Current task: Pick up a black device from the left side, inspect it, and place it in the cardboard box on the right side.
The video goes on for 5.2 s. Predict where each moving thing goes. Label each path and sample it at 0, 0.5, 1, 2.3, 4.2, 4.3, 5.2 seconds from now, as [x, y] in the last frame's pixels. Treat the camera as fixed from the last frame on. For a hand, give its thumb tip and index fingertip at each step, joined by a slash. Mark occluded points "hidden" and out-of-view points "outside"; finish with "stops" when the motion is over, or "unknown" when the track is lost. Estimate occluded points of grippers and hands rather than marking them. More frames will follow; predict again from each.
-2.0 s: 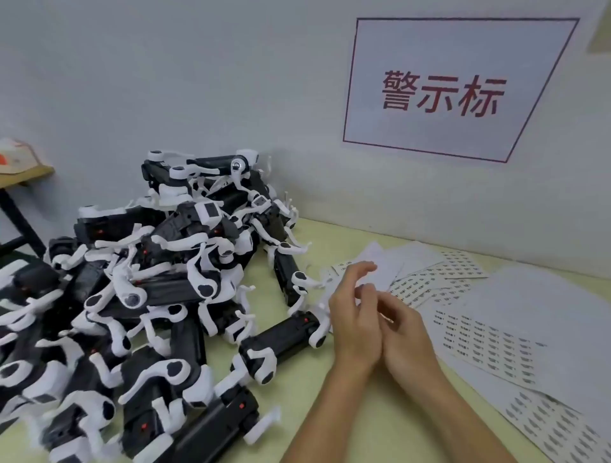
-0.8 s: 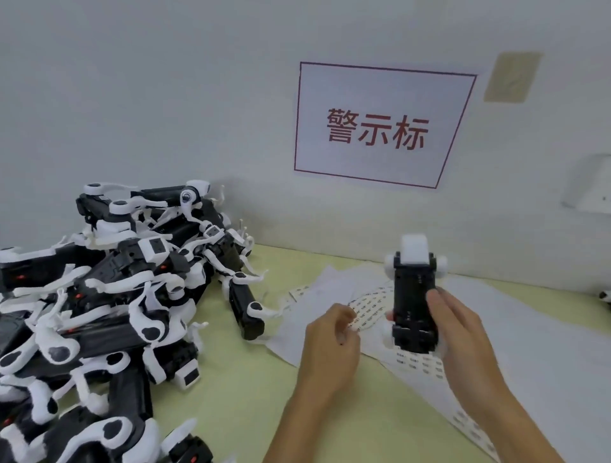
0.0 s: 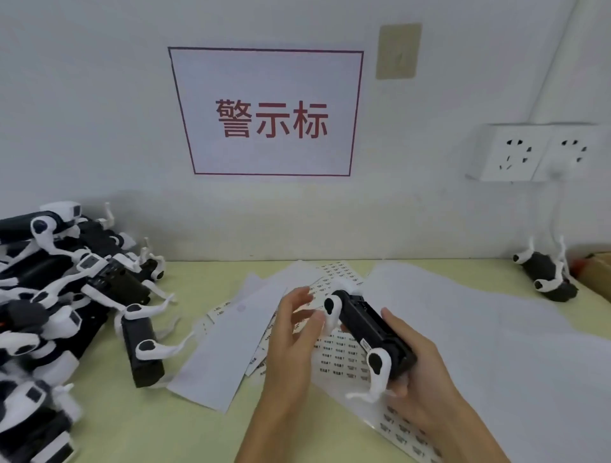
black robot dog toy with white legs: [370, 332] [364, 331] [341, 307] [482, 312] hidden hidden hidden
left hand: [323, 313]/[317, 289] [335, 315]/[319, 280] [323, 302]/[301, 281] [350, 333]/[366, 325] unknown
right hand: [375, 314]/[342, 342] [370, 317]/[355, 339] [375, 306]/[364, 295] [535, 312]/[498, 321] unknown

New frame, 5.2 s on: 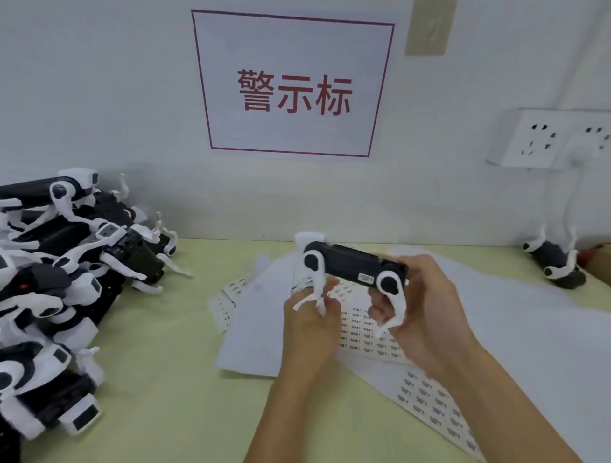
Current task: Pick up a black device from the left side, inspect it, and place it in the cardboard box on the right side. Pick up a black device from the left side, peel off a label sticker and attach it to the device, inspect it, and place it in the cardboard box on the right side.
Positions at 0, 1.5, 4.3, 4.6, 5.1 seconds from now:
black robot dog toy with white legs: [134, 255] [134, 255] [134, 255] [134, 255] [205, 249]

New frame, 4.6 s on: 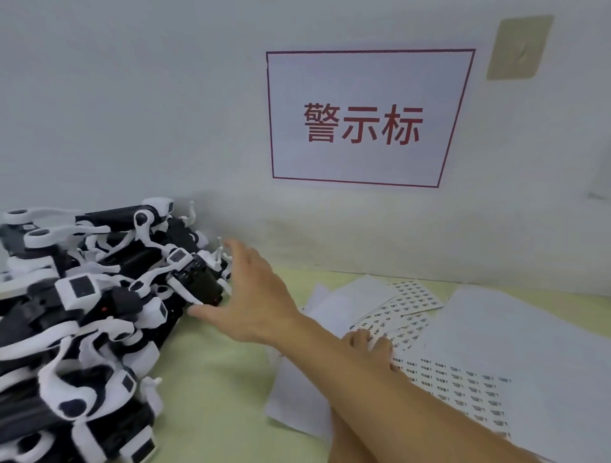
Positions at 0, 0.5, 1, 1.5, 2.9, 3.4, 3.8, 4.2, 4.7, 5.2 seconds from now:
black robot dog toy with white legs: [198, 280] [264, 280] [348, 280] [459, 280] [407, 311] [444, 328] [550, 336] [555, 328] [557, 322] [557, 322]
folded white paper sheet: [304, 382] [304, 382] [304, 382] [315, 326] [313, 334] stops
sheet of label stickers: [463, 393] [463, 393] [463, 393] [463, 393] [463, 393] [463, 393] [463, 393] [463, 393] [514, 424] [462, 410]

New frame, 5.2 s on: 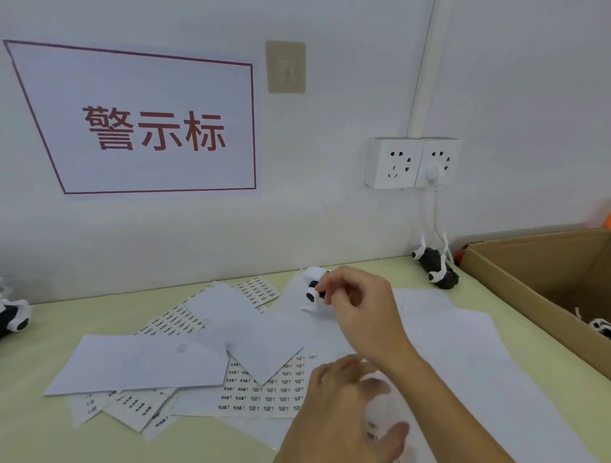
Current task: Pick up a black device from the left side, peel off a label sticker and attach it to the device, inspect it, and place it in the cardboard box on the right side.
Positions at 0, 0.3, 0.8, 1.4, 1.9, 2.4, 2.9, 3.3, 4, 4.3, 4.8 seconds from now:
sheet of label stickers: [267, 391] [267, 391] [267, 391] [295, 373] [304, 372] [300, 357] [295, 340] [295, 338] [298, 336] [298, 340] [296, 344]
large white paper sheet: [487, 382] [495, 392] [510, 379] [479, 367] stops
left hand: [408, 416]/[400, 373] [419, 445]/[393, 360] [373, 377]/[376, 356] [307, 353]/[300, 326] [295, 340]/[301, 337] [295, 331]/[296, 336] [306, 339]/[298, 321] [308, 338]/[295, 322] [312, 345]/[298, 319] [316, 349]/[304, 320] [311, 342]/[307, 323]
right hand: [335, 287]/[316, 296] [394, 364]/[381, 330] [458, 383]/[440, 346] [306, 350]/[305, 347] [305, 349]/[304, 322] [309, 340]/[306, 318] [312, 335]/[312, 311] [306, 340]/[297, 328] [315, 358]/[306, 315] [306, 336]/[298, 328] [304, 337]/[300, 331]

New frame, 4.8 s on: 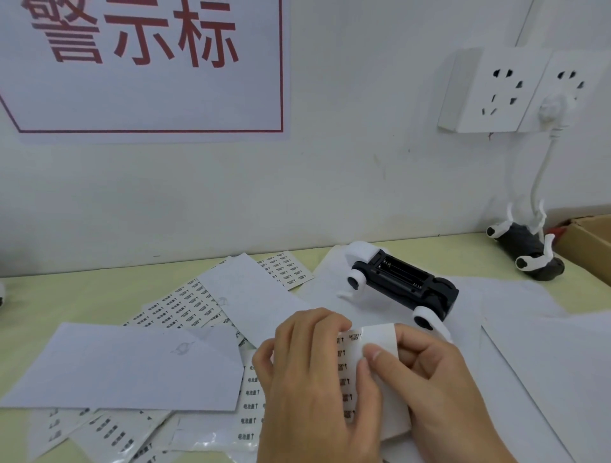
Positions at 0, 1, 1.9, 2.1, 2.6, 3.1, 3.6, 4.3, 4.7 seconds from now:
sheet of label stickers: [353, 382] [334, 394] [350, 401] [343, 400] [359, 412] [361, 411] [363, 409] [336, 417] [336, 417]
small label sticker: hidden hidden hidden hidden hidden hidden [344, 343] [335, 333] [358, 324]
left hand: [369, 366]/[359, 331] [352, 350]/[356, 352] [354, 352]/[357, 348] [362, 352]/[362, 351] [355, 346]/[364, 356] [357, 343]/[361, 351] [346, 347]/[349, 356] [331, 335]/[338, 337] [341, 324]/[361, 320]
right hand: [358, 356]/[349, 344] [349, 356]/[333, 365] [371, 353]/[358, 359] [360, 353]/[350, 363] [362, 358]/[352, 368] [363, 355]/[363, 375] [369, 359]/[370, 334] [356, 366]/[318, 337] [382, 357]/[358, 329]

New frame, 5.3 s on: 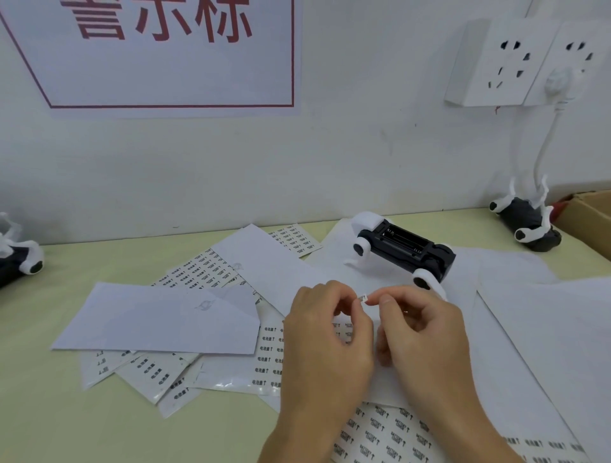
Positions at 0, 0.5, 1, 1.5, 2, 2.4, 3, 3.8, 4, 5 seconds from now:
black robot dog toy with white legs: [405, 248] [405, 248] [405, 248] [407, 247] [343, 271] [320, 283] [299, 276] [314, 281] [319, 284] [323, 286]
small label sticker: [363, 299] [361, 301] [388, 285] [469, 263] [476, 262] [441, 256] [344, 196] [336, 256] [331, 264] [336, 268]
left hand: [360, 302]/[365, 309] [364, 304]/[363, 308] [349, 276]/[354, 239] [395, 248]/[407, 231] [376, 257]/[343, 254] [343, 280]/[315, 225] [319, 266]/[299, 203] [333, 284]/[326, 216] [343, 291]/[334, 219] [343, 284]/[323, 218]
right hand: [380, 301]/[363, 307] [362, 302]/[359, 312] [388, 286]/[386, 296] [468, 276]/[467, 270] [462, 276]/[473, 267] [432, 274]/[438, 264] [349, 197]/[349, 207] [331, 246]/[339, 255] [326, 249]/[334, 260] [332, 254]/[338, 269]

